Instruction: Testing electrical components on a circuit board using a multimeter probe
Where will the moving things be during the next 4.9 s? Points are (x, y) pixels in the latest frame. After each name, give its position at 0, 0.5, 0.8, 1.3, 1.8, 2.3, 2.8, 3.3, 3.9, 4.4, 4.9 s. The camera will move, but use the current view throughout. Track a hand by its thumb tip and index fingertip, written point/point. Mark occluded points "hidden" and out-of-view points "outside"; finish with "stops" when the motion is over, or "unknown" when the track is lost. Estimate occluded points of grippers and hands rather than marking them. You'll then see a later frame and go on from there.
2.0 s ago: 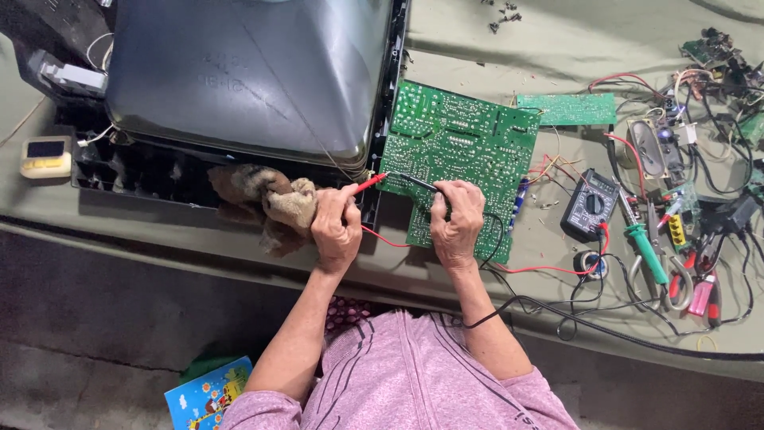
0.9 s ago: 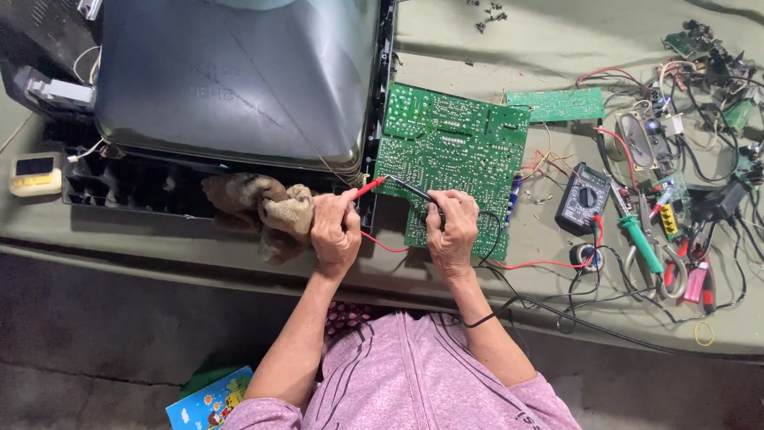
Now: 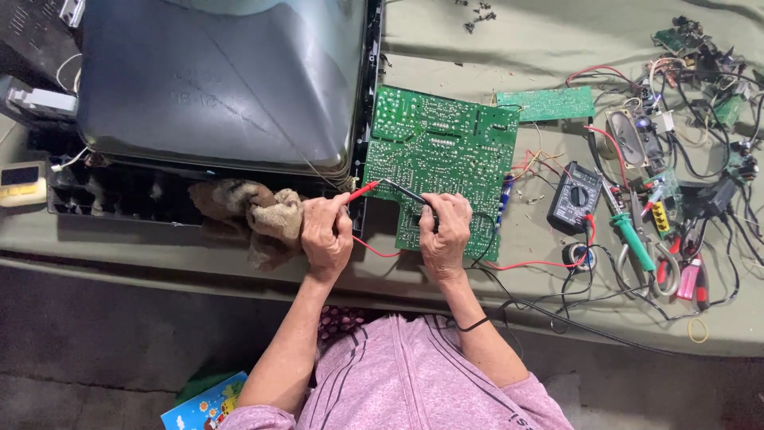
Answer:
red multimeter probe: (361, 191) (361, 192) (362, 192) (363, 193) (380, 194) (382, 192) (384, 190) (384, 190) (382, 194) stops
black multimeter probe: (413, 196) (416, 196) (417, 198) (421, 198) (444, 198) (440, 198) (439, 199) (439, 198) (438, 202) stops
left hand: (340, 205)/(350, 195) (341, 205)/(351, 195) (342, 206)/(352, 196) (343, 207)/(353, 197) (361, 207)/(369, 198) (365, 205)/(375, 195) (367, 204)/(376, 192) (366, 204)/(376, 192) (363, 206)/(372, 197) (359, 210)/(370, 200) (357, 209)/(368, 201)
right hand: (425, 205)/(422, 195) (428, 206)/(425, 197) (429, 205)/(426, 196) (432, 205)/(427, 197) (456, 208)/(452, 198) (449, 210)/(446, 199) (448, 208)/(446, 197) (450, 208)/(446, 197) (447, 209)/(444, 200) stops

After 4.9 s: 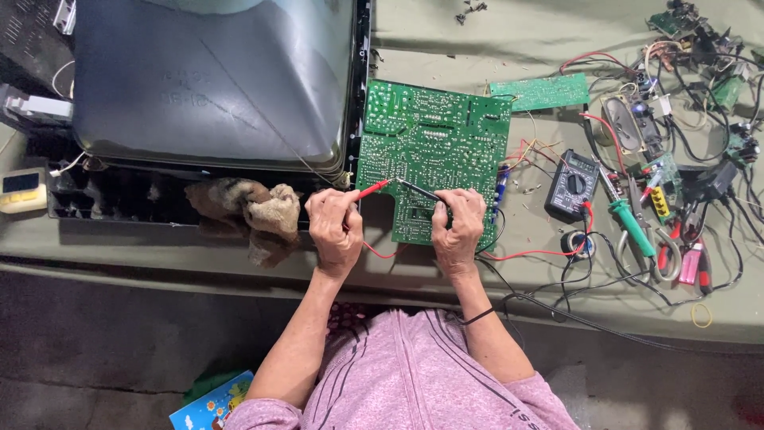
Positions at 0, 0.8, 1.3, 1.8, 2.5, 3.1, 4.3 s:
red multimeter probe: (370, 190) (369, 190) (370, 190) (370, 190) (370, 189) (389, 156) (394, 144)
black multimeter probe: (427, 195) (427, 194) (427, 195) (426, 195) (427, 194) (445, 179) (440, 156)
left hand: (350, 201)/(359, 193) (349, 201)/(359, 193) (348, 202)/(358, 193) (348, 201)/(358, 193) (349, 200)/(359, 192) (373, 170)/(381, 158) (376, 162)/(385, 146)
right hand: (440, 202)/(435, 193) (438, 202)/(434, 194) (439, 201)/(434, 194) (439, 201)/(433, 193) (441, 201)/(435, 192) (456, 191)/(454, 178) (452, 170)/(448, 154)

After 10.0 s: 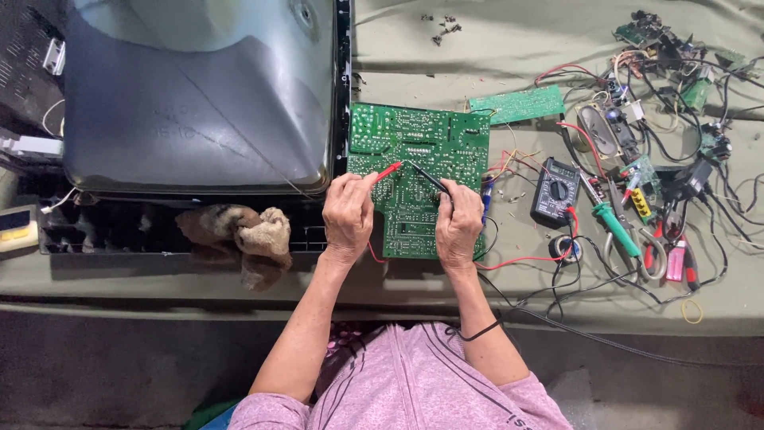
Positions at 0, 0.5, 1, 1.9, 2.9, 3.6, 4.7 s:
black multimeter probe: (434, 180) (434, 179) (436, 181) (435, 184) (438, 183) (439, 184) (454, 184)
right hand: (445, 192)/(441, 180) (446, 192)/(441, 179) (447, 192)/(442, 179) (448, 194)/(442, 185) (452, 194)/(446, 186) (455, 195)/(448, 185) (467, 194)/(461, 185)

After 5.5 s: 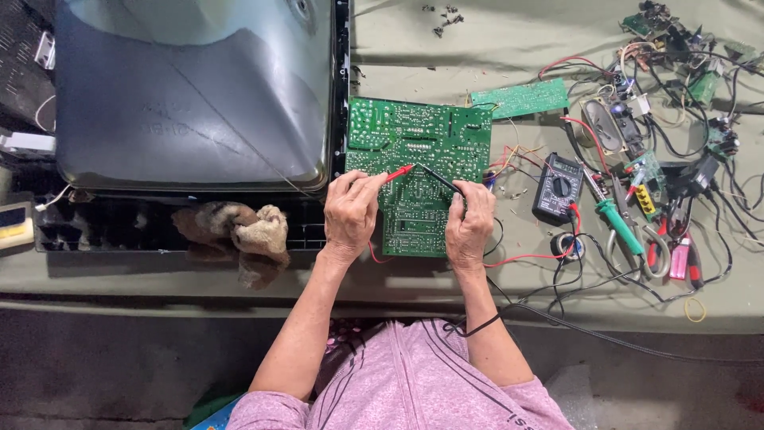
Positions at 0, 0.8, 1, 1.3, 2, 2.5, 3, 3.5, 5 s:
red multimeter probe: (394, 174) (391, 171) (391, 172) (389, 171) (389, 171) (390, 176) (409, 182) (402, 183) (403, 178)
left hand: (374, 186)/(387, 176) (371, 184)/(383, 172) (372, 184)/(384, 172) (370, 184)/(382, 172) (369, 184)/(380, 172) (369, 189)/(381, 177) (388, 194)/(400, 182) stops

